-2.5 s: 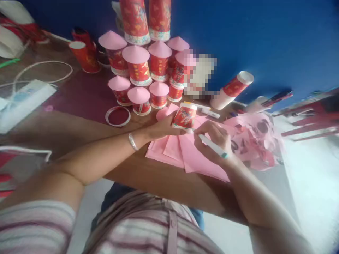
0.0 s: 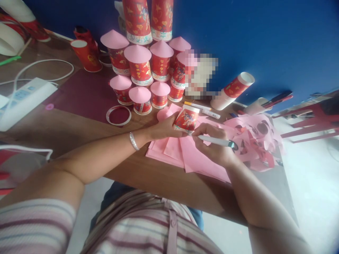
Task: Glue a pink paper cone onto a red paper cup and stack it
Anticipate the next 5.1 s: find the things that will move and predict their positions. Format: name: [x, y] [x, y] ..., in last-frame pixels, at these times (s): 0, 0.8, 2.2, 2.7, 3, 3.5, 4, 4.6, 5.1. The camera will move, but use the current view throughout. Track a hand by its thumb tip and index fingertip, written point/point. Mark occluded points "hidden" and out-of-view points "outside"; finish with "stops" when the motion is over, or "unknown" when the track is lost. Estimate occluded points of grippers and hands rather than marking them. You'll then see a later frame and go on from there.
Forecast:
small red paper cup: [187, 119] [186, 116] [186, 116] [186, 115] [185, 114] stops
white marker with teal end: [213, 140] [226, 128] [222, 132] [219, 131] [218, 132] [218, 129] [217, 126] [216, 129] [218, 130]
left hand: [191, 135]/[193, 122] [193, 133]/[196, 119] [189, 135]/[193, 118] [190, 133]/[192, 117] [190, 133]/[190, 117] [189, 131]/[194, 118] [187, 127]/[192, 119] stops
right hand: [197, 137]/[194, 138] [208, 123]/[211, 127] [204, 125]/[209, 124] [202, 127]/[203, 127] [203, 127]/[203, 129] [203, 124]/[206, 126] [205, 123]/[207, 127] [202, 127]/[203, 129] [203, 126]/[205, 129]

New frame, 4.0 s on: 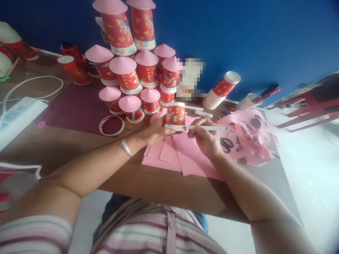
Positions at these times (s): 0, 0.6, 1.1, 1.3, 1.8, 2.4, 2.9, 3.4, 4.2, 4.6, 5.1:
white marker with teal end: [207, 128] [206, 132] [208, 132] [208, 129] [212, 121] [207, 126] [204, 133] [206, 133] [201, 139] stops
left hand: [178, 131]/[183, 122] [177, 132]/[183, 122] [178, 132]/[182, 121] [176, 129]/[181, 117] [176, 125]/[181, 114] [175, 123]/[178, 113] [178, 124]/[180, 114] [177, 122]/[179, 112] [179, 127]/[182, 117] stops
right hand: [195, 126]/[197, 129] [192, 130]/[194, 132] [193, 129]/[195, 132] [196, 125]/[195, 126] [202, 119]/[202, 121] [195, 122]/[198, 126] [191, 129]/[193, 130] [195, 127]/[195, 125] [188, 134]/[189, 133] [186, 135]/[188, 133] [187, 132]/[188, 132]

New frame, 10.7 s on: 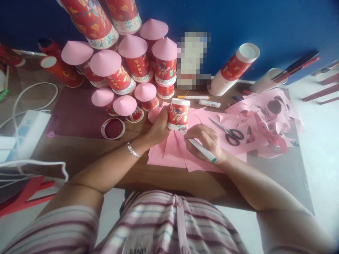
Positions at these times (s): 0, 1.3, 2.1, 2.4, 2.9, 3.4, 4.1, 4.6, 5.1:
white marker with teal end: [201, 148] [203, 149] [200, 148] [200, 148] [203, 151] [206, 146] [211, 138] [213, 133] [208, 134]
left hand: [177, 118]/[178, 115] [175, 117]/[175, 115] [177, 118]/[178, 114] [177, 120]/[179, 114] [176, 118]/[178, 114] [176, 117]/[175, 112] [186, 129]/[179, 106] [189, 139]/[181, 103] [180, 121]/[180, 110]
right hand: [186, 137]/[185, 139] [188, 138]/[187, 142] [186, 137]/[184, 140] [186, 136]/[184, 140] [186, 142]/[186, 144] [190, 138]/[188, 140] [193, 136]/[193, 136] [195, 130]/[197, 130] [190, 132]/[194, 132]

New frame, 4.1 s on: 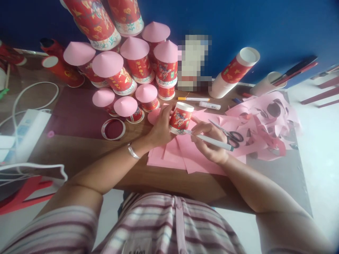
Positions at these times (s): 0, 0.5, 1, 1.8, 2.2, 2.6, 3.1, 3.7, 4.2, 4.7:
small red paper cup: [181, 118] [182, 120] [178, 118] [175, 118] [174, 119] stops
white marker with teal end: [211, 140] [213, 135] [208, 136] [202, 144] [202, 147] stops
left hand: [187, 131]/[180, 107] [189, 140]/[181, 105] [180, 123]/[181, 112] [175, 114]/[180, 112] [179, 116]/[179, 115] [181, 117]/[178, 115] [180, 118]/[180, 112] stops
right hand: [193, 138]/[194, 138] [195, 132]/[198, 132] [191, 134]/[194, 134] [187, 142]/[187, 141] [187, 140]/[186, 140] [188, 140]/[186, 142] [187, 140]/[186, 143] [185, 140]/[183, 142] [188, 141]/[186, 143] [187, 142]/[185, 144]

